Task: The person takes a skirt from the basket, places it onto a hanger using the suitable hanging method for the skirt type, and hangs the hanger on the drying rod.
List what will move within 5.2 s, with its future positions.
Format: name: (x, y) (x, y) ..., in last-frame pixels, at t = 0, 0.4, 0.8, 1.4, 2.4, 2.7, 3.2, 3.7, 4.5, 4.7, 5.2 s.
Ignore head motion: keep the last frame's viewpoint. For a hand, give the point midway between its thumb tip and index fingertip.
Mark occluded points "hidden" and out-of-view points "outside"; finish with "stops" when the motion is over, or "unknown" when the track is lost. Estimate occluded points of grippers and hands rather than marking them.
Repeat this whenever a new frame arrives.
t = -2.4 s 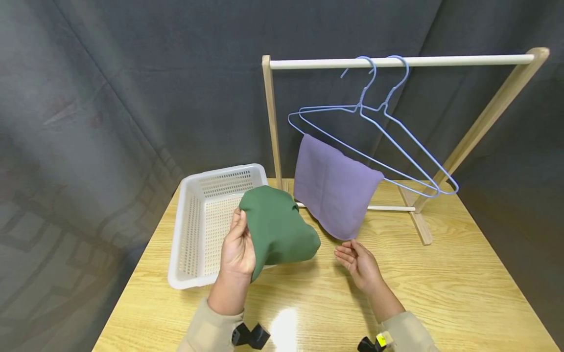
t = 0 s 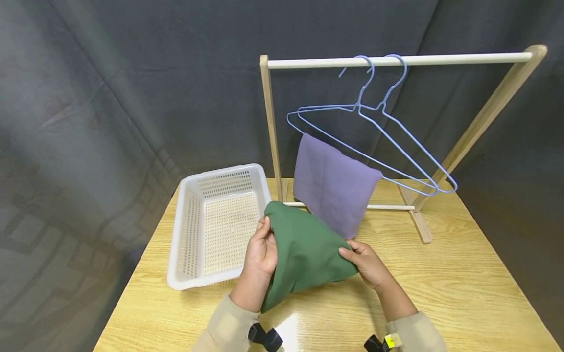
green skirt: (305, 251) (316, 252) (323, 250) (329, 250) (336, 250) (333, 252) (325, 255) (325, 255) (329, 250) stops
left hand: (271, 217) (269, 222) (273, 220) (280, 224) (290, 229) (291, 231) (293, 236) (293, 239) (317, 265) (321, 269) (309, 252)
right hand: (342, 253) (359, 241) (370, 235) (382, 227) (390, 223) (385, 224) (378, 225) (376, 224) (376, 222) stops

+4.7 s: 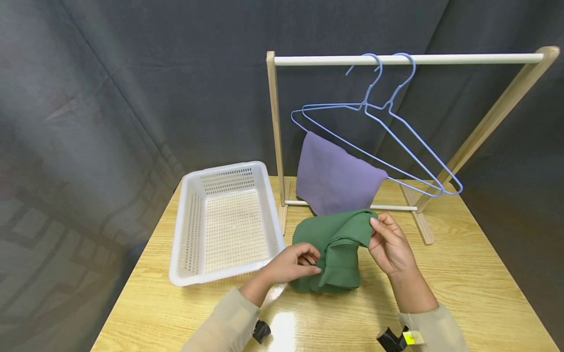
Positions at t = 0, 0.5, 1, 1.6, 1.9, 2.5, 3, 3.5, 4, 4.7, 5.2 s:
green skirt: (333, 250) (336, 250) (330, 252) (327, 252) (327, 253) (325, 250) (319, 248) (319, 246) (319, 244) (333, 249) (333, 253)
left hand: (324, 268) (312, 251) (295, 229) (291, 217) (292, 217) (291, 214) (278, 207) (271, 205) (258, 203) (254, 206) (254, 213)
right hand: (381, 223) (385, 222) (373, 226) (360, 236) (360, 244) (365, 237) (380, 243) (393, 241) (407, 234) (427, 218) (427, 218)

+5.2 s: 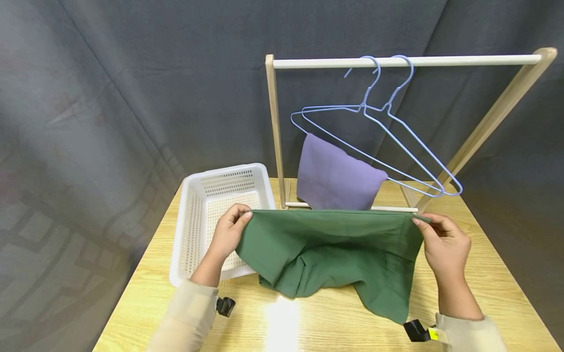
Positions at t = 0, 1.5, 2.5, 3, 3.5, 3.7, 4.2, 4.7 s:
green skirt: (333, 254) (351, 256) (350, 261) stops
left hand: (254, 214) (259, 212) (269, 228) (294, 239) (312, 245) (316, 247) (328, 244) (338, 239)
right hand: (426, 219) (445, 215) (420, 222) (416, 223) (412, 225) (412, 226) (406, 229) (398, 231)

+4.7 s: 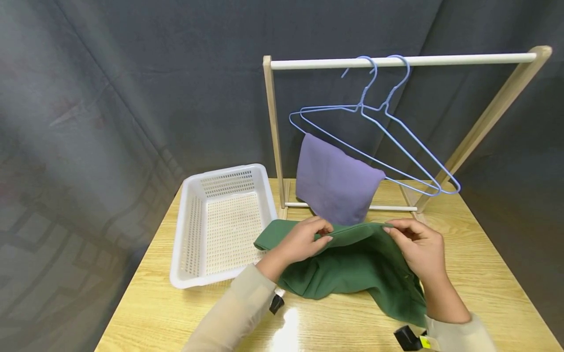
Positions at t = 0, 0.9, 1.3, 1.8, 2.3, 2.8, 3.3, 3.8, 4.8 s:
green skirt: (349, 263) (347, 262) (346, 263) (344, 263) (343, 262) (342, 263) (340, 262) (335, 259) (330, 255)
left hand: (337, 238) (339, 232) (339, 230) (337, 228) (343, 229) (345, 229) (343, 225) (336, 221) (328, 218)
right hand: (397, 230) (388, 232) (384, 233) (377, 232) (376, 232) (371, 235) (364, 242) (367, 248) (386, 252)

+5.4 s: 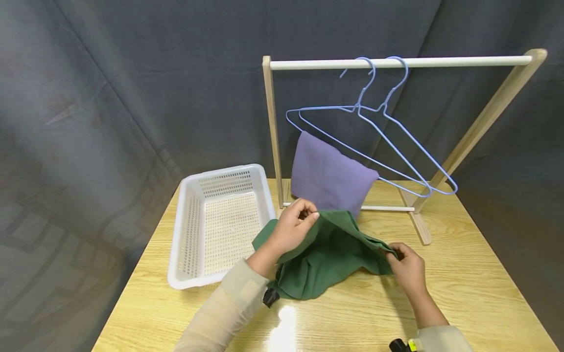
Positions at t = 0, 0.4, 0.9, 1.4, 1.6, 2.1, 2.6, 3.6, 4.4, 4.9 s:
green skirt: (326, 252) (324, 250) (325, 249) (328, 246) (334, 247) (339, 247) (347, 242) (360, 239) (367, 235) (370, 229)
left hand: (320, 216) (312, 213) (307, 211) (298, 206) (300, 204) (306, 205) (300, 202) (303, 194) (310, 189) (307, 178)
right hand: (393, 253) (400, 253) (407, 253) (425, 242) (433, 238) (441, 233) (457, 223) (483, 208) (504, 198) (513, 194)

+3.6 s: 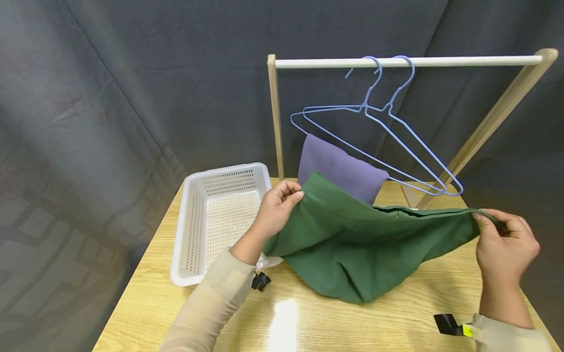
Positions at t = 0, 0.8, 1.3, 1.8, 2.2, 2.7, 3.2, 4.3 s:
green skirt: (363, 240) (370, 236) (374, 229) (368, 225) (360, 226) (361, 225) (364, 224) (373, 208)
left hand: (306, 194) (313, 189) (310, 178) (299, 172) (286, 176) (280, 172) (282, 171) (285, 150)
right hand: (490, 210) (512, 201) (521, 196) (507, 191) (495, 183) (494, 174) (499, 167) (526, 143)

